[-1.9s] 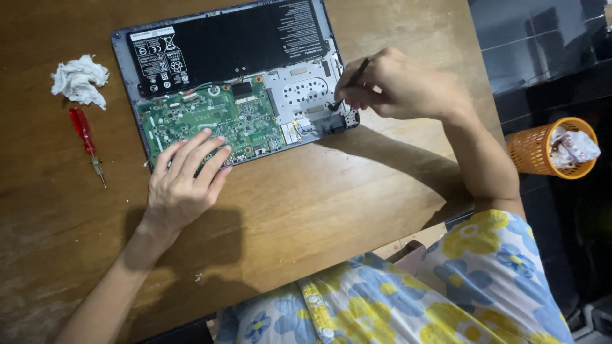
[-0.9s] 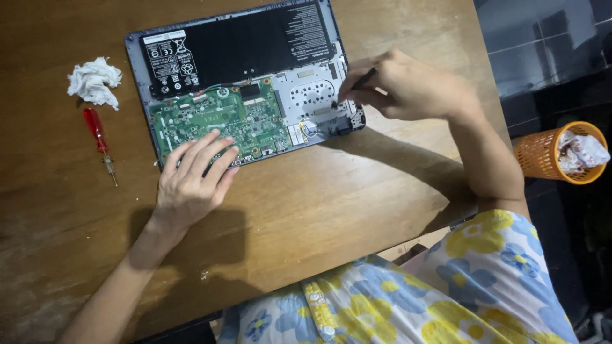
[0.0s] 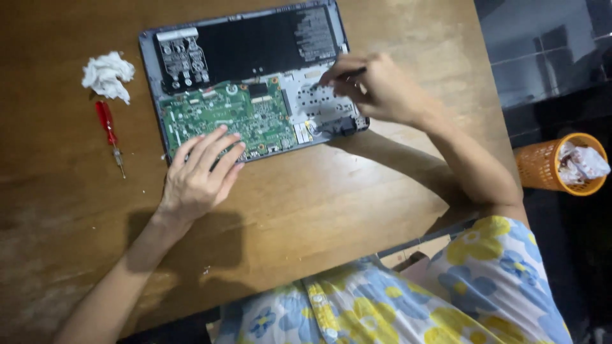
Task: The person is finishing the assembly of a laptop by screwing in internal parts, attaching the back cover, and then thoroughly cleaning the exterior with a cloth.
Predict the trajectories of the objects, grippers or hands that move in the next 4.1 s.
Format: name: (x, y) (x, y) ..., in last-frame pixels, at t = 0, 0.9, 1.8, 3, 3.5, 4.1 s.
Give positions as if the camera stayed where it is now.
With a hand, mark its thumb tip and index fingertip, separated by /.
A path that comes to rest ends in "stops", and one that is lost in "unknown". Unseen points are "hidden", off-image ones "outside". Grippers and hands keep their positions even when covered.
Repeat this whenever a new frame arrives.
thin black brush: (340, 77) (337, 85) (335, 79) (333, 78) (345, 68) (335, 92)
right hand: (337, 84)/(321, 85) (324, 94)/(318, 100) (325, 85)/(319, 85) (323, 83)/(316, 85) (337, 72)/(341, 81) (319, 105)/(324, 116)

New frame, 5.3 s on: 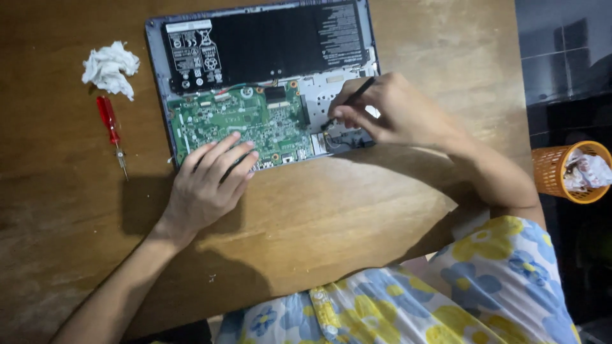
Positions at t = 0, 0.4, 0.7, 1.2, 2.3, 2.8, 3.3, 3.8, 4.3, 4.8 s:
thin black brush: (348, 102) (364, 99) (372, 106) (311, 21) (192, 112) (198, 130) (272, 82) (273, 84) (207, 119) (142, 154)
left hand: (255, 173)/(258, 152) (256, 172)/(260, 152) (254, 171)/(261, 155) (252, 170)/(260, 163) (261, 194)/(267, 195) (262, 191)/(266, 194) (263, 194)/(268, 200) (168, 148)/(167, 151) (76, 143)/(78, 111) (145, 156)/(141, 125)
right hand: (334, 114)/(340, 124) (348, 114)/(357, 123) (357, 110)/(362, 118) (301, 27)/(299, 44) (191, 124)/(198, 132) (202, 144)/(218, 152) (268, 92)/(280, 102) (281, 95)/(281, 104) (160, 133)/(148, 134) (264, 85)/(232, 78)

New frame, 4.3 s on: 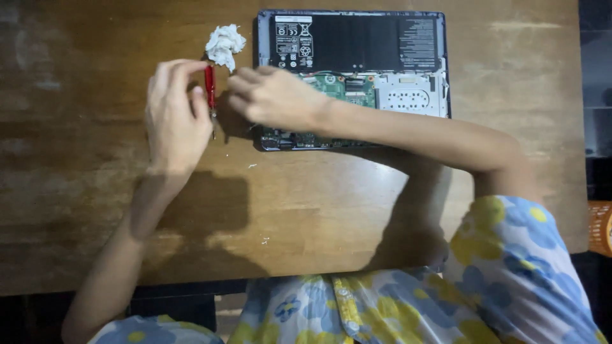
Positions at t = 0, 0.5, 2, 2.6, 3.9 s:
thin black brush: (309, 84) (250, 105) stops
crumpled white tissue: (225, 46) (225, 46) hidden (231, 44) (208, 48)
left hand: (192, 93)/(203, 67) (240, 114)/(245, 87) (405, 32)/(414, 45) (204, 59)/(214, 43) (255, 60)/(257, 50)
right hand: (249, 102)/(242, 100) (344, 75)/(321, 64) (462, 81)/(454, 78) (441, 80)/(441, 74) (447, 56)/(427, 70)

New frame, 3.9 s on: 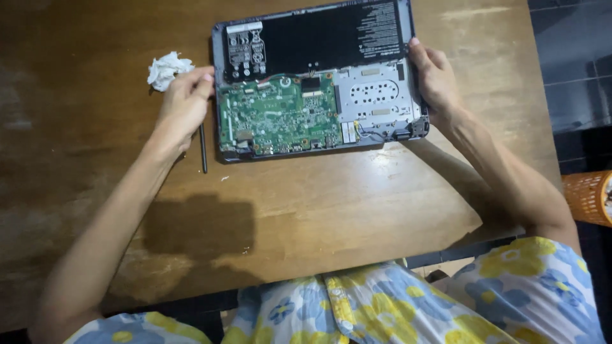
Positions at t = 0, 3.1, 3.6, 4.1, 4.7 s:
black laptop back cover: hidden (390, 29) (267, 52) (314, 61) (316, 73)
left hand: (208, 77)/(214, 68) (233, 91)/(204, 34) (215, 97)/(232, 72) (229, 52)/(209, 36) (242, 64)/(224, 44)
right hand: (411, 42)/(396, 60) (455, 14)/(460, 30) (253, 146)/(229, 82) (397, 12)/(400, 4) (392, 43)/(393, 36)

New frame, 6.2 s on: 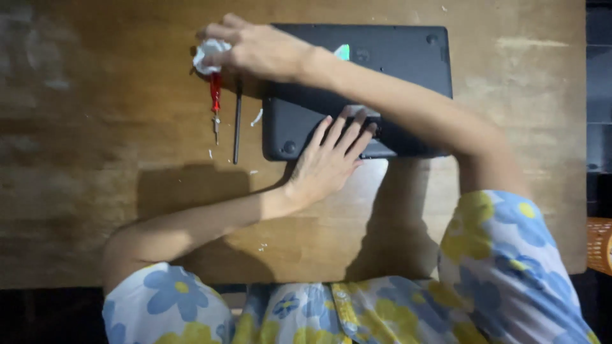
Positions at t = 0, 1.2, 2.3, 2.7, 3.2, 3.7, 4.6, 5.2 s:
crumpled white tissue: (210, 55) (263, 53) (278, 45) (266, 135) (270, 140) (270, 137) (287, 37) (300, 40)
left hand: (366, 164)/(373, 126) (363, 156)/(371, 123) (361, 158)/(371, 122) (359, 158)/(360, 135) (354, 162)/(357, 146) (353, 163)/(359, 142) (361, 157)/(371, 120) (361, 157)/(371, 122)
right hand: (226, 65)/(208, 64) (274, 67)/(273, 65) (286, 62)/(287, 61) (280, 136)/(276, 138) (286, 143)/(280, 138) (285, 137)/(278, 133) (286, 61)/(293, 60) (305, 55)/(301, 51)

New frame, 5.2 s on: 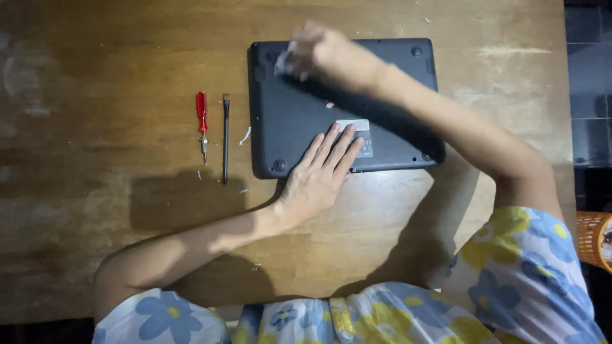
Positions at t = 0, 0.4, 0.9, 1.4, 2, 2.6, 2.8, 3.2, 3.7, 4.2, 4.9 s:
crumpled white tissue: (286, 61) (270, 140) (263, 129) (270, 109) (365, 22) (298, 31) (408, 41) (315, 33) (433, 61) (433, 75) (327, 168)
left hand: (352, 172)/(361, 138) (352, 174)/(358, 144) (349, 178)/(356, 152) (352, 173)/(359, 143) (352, 172)/(364, 139) (354, 173)/(366, 140) (351, 172)/(364, 139) (353, 172)/(367, 140) (352, 169)/(365, 138) (352, 170)/(367, 140) (283, 123)/(280, 83)
right hand: (292, 73)/(287, 69) (278, 141)/(281, 138) (277, 128)/(276, 124) (288, 112)/(283, 113) (359, 38)/(360, 39) (303, 41)/(291, 34) (418, 42)/(405, 38) (321, 40)/(310, 38) (437, 73)/(431, 66) (443, 88)/(436, 84) (341, 181)/(339, 177)

